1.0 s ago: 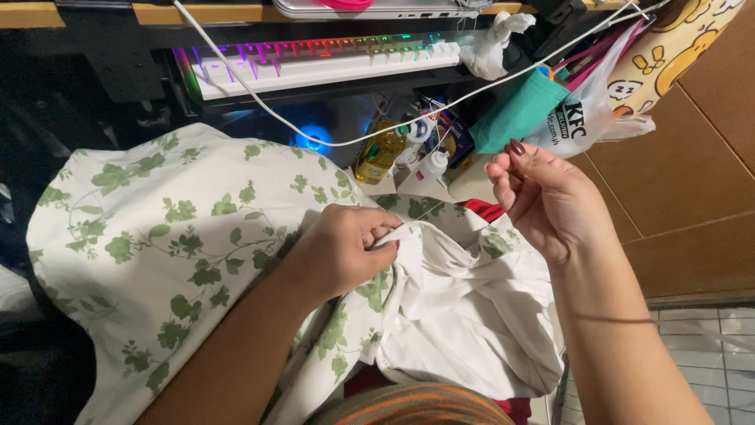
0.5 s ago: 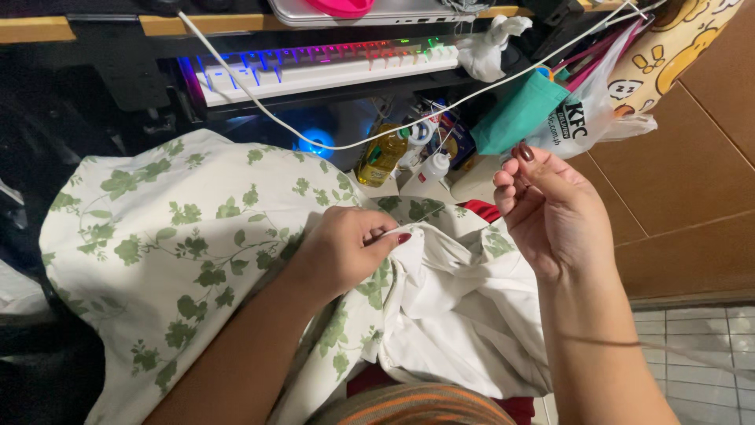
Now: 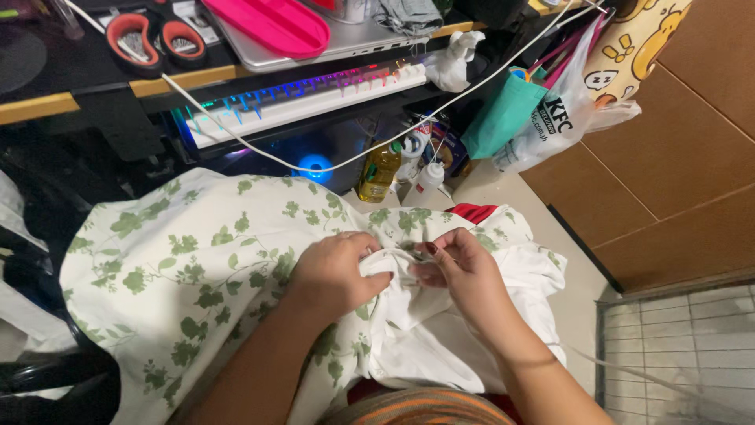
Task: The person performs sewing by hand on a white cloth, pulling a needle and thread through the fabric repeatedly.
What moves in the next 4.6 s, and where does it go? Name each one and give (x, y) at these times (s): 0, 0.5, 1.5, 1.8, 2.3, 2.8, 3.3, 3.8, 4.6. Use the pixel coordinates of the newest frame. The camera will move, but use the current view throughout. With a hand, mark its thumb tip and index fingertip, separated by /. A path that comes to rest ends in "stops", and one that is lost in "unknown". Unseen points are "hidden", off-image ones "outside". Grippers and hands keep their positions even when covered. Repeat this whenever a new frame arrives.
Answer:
white cloth with green floral print: (301, 283) (313, 282) (313, 264) (309, 258) (316, 256) (315, 263) stops
sewing needle with thread: (423, 247) (458, 233) (474, 186) (480, 180) (468, 215) (480, 225) (483, 222) (473, 220) (477, 218)
left hand: (388, 278)/(375, 253) (371, 274)/(388, 259) (399, 253)/(392, 244) (400, 243)/(404, 227) (392, 265)/(403, 246) (382, 291)/(389, 267) (385, 293)/(382, 265) (394, 282)/(404, 255) (398, 266)/(417, 241)
right hand: (435, 245)/(432, 247) (469, 242)/(467, 239) (484, 190)/(483, 193) (492, 183)/(484, 185) (474, 220)/(471, 221) (481, 229)/(481, 227) (486, 225)/(486, 225) (477, 224)/(476, 224) (479, 220)/(481, 221)

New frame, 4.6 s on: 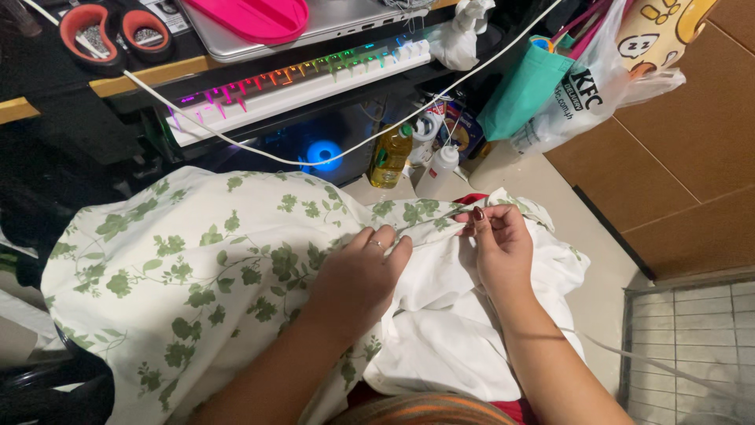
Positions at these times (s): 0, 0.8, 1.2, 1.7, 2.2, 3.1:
left hand: (386, 270)/(403, 242) (392, 257)/(398, 233) (391, 260)/(391, 251) (387, 245)/(393, 226) (389, 252)/(385, 237) (389, 249)/(384, 240)

